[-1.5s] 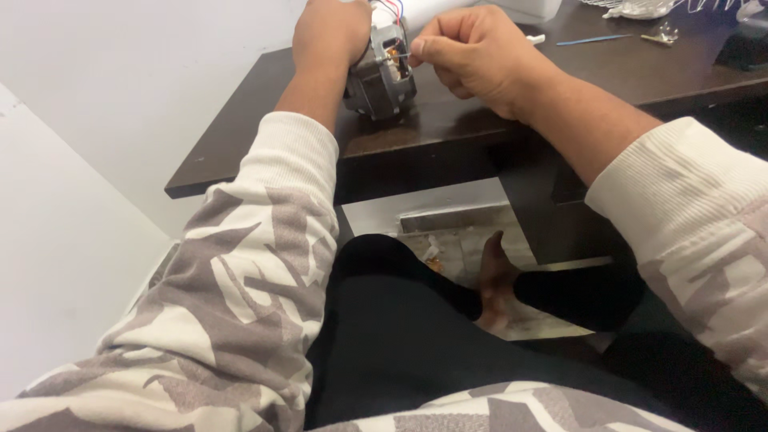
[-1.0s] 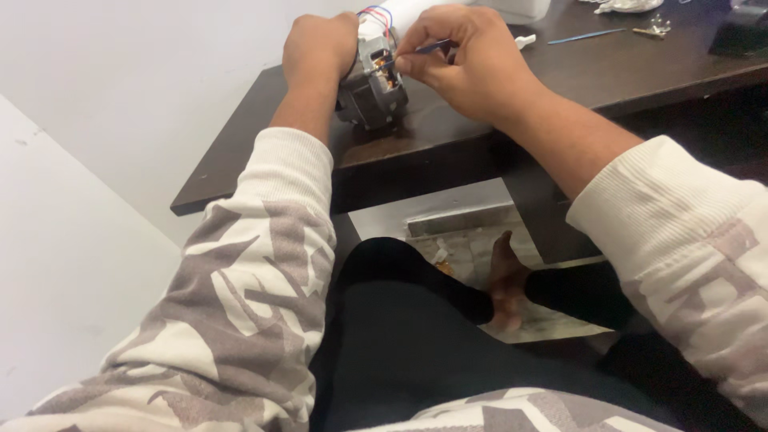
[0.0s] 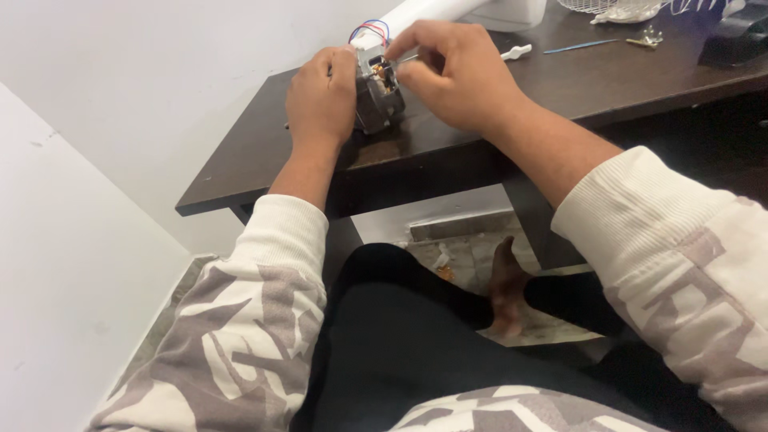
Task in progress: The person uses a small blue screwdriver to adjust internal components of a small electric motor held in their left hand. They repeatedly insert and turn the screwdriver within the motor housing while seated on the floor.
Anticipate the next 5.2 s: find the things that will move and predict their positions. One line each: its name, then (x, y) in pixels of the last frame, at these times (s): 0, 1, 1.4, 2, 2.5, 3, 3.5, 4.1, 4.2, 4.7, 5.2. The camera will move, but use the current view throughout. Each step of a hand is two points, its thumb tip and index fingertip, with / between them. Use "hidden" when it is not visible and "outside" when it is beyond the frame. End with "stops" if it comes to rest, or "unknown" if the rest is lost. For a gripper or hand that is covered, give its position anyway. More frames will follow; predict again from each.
small blue screwdriver: (406, 59) (419, 64) (426, 56) (399, 63) (395, 62) (409, 62) (419, 80) (430, 99) (432, 101) hidden hidden
left hand: (345, 46)/(349, 55) (342, 60)/(348, 58) (378, 80)/(364, 43) (380, 87)/(364, 46) (379, 88)/(362, 47) (380, 87)/(364, 47) (381, 82)/(355, 26) (383, 84)/(356, 26) (383, 86)/(357, 29) (380, 87)/(353, 38) (370, 83)/(343, 21)
right hand: (410, 75)/(401, 63) (401, 75)/(412, 70) (408, 65)/(414, 60) (408, 51)/(415, 72) (399, 58)/(407, 69) (427, 59)/(416, 50) (431, 87)/(432, 86) (427, 91)/(430, 85) (431, 56)/(431, 54) (383, 64)/(393, 61) (383, 64)/(392, 59)

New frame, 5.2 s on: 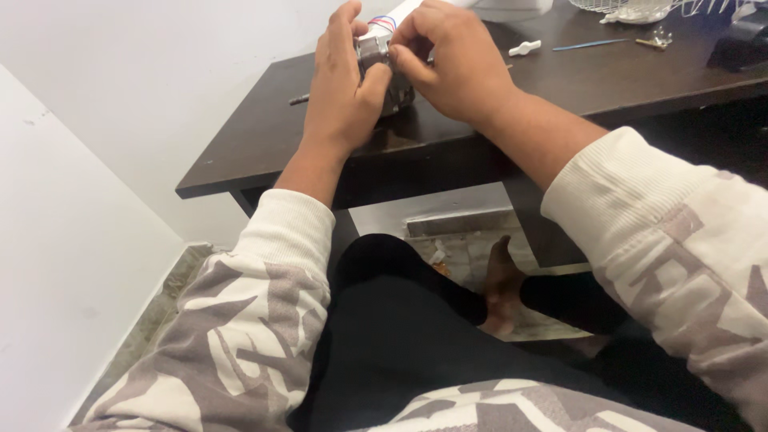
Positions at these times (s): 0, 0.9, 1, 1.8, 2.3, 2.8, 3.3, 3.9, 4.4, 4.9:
small blue screwdriver: hidden (435, 79) (437, 80) (448, 110) (467, 138) (436, 59) (415, 56) (423, 57) (402, 85) (418, 70)
left hand: (378, 70)/(354, 4) (389, 61)/(369, 24) (389, 57)/(367, 22) (381, 59)/(366, 32) (423, 92)/(373, 26) (410, 98)/(371, 31) (404, 108)/(362, 22) (402, 105)/(367, 23) (403, 105)/(375, 24) (401, 111)/(384, 38)
right hand: (394, 50)/(403, 46) (447, 82)/(463, 77) (446, 88)/(460, 81) (460, 157)/(468, 110) (478, 149)/(484, 140) (450, 51)/(446, 66) (436, 41)/(417, 53) (443, 39)/(423, 52) (432, 78)/(409, 78) (439, 67)/(418, 66)

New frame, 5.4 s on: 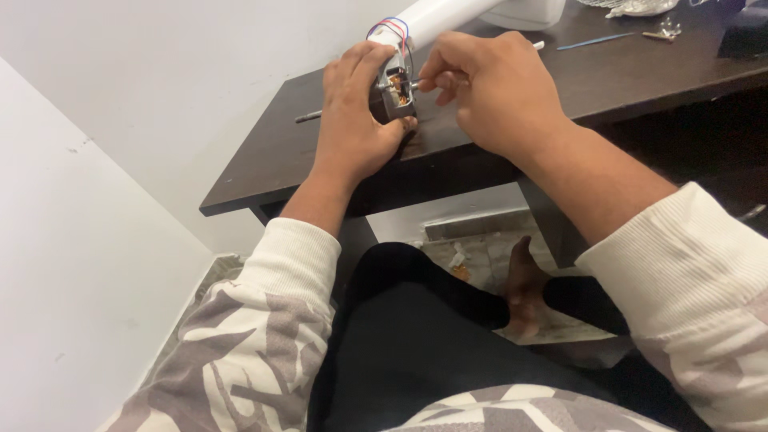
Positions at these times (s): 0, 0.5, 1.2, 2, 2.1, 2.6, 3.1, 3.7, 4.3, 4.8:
small blue screwdriver: (420, 83) (420, 86) (412, 79) (410, 79) (410, 78) (415, 81) (412, 81) (420, 80) (439, 75) (436, 76)
right hand: (436, 71)/(425, 72) (436, 80)/(434, 98) (421, 81)/(425, 73) (418, 77)/(426, 75) (421, 77)/(417, 68) (427, 77)/(430, 95) (427, 75)/(435, 96) (428, 69)/(428, 98) (425, 77)/(424, 76) (428, 80)/(433, 87)

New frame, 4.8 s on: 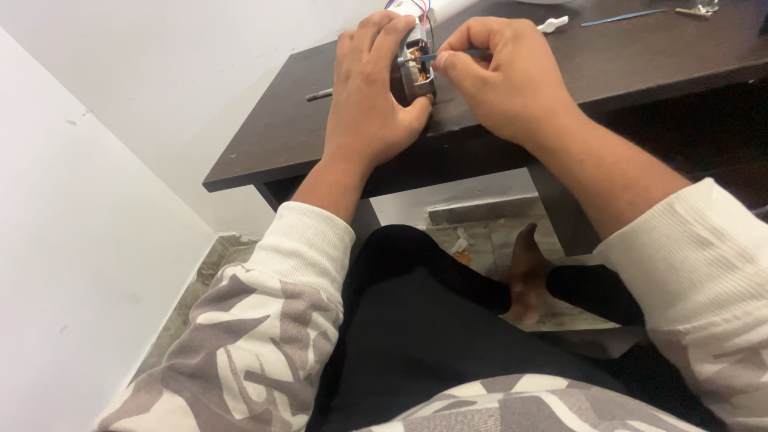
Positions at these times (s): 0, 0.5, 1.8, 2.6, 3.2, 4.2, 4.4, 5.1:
small blue screwdriver: (450, 54) (429, 55) (425, 51) (426, 59) (425, 60) (439, 66) (437, 63) (448, 50)
right hand: (442, 58)/(447, 66) (438, 51)/(436, 44) (440, 52)/(447, 44) (440, 52)/(434, 72) (437, 64)/(437, 49) (447, 55)/(445, 76) (447, 54)/(445, 74) (453, 58)/(450, 47)

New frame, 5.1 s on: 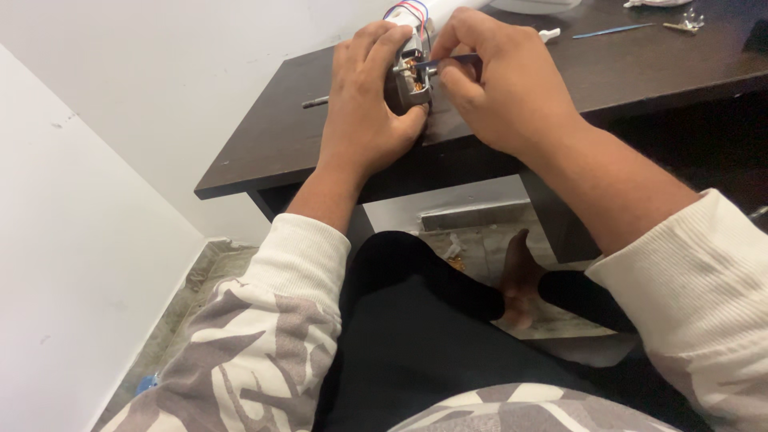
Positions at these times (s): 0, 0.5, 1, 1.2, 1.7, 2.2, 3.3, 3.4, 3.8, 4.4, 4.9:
small blue screwdriver: (444, 61) (432, 63) (426, 66) (430, 67) (440, 63) (420, 61) (425, 67) (425, 68) (423, 65) (419, 61) (445, 51)
right hand: (449, 69)/(446, 58) (441, 39)/(447, 61) (439, 57)/(446, 71) (441, 52)/(448, 83) (437, 60)/(443, 69) (445, 57)/(433, 55) (437, 58)/(431, 81) (439, 58)/(431, 80) (427, 50)/(437, 73) (426, 53)/(438, 76) (448, 51)/(443, 52)

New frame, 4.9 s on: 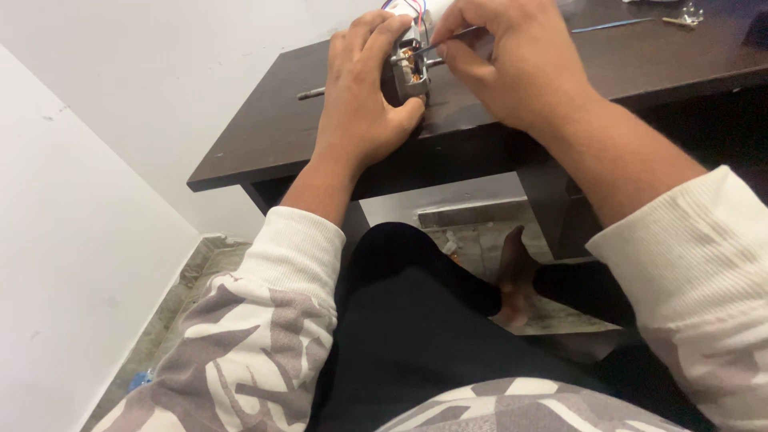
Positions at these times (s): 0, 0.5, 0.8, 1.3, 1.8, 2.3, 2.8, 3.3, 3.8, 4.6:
small metal electric motor: (404, 68) (402, 66) (396, 65) (395, 62) (397, 64) (395, 62) stops
small blue screwdriver: (446, 42) (453, 41) (412, 36) hidden hidden hidden hidden hidden hidden hidden
left hand: (411, 102)/(406, 22) (410, 100)/(406, 20) (408, 94)/(402, 15) (410, 94)/outside (416, 90)/(390, 8) (421, 84)/(389, 13) (410, 85)/(377, 6) (411, 90)/(376, 11) stops
right hand: (449, 41)/(444, 43) (426, 49)/(429, 45) (430, 24)/(436, 36) (447, 25)/(419, 32) (406, 37)/(421, 49) (401, 42)/(412, 48) (398, 43)/(408, 43) (397, 39)/(404, 43) (400, 45)/(409, 47) (401, 45)/(410, 48)

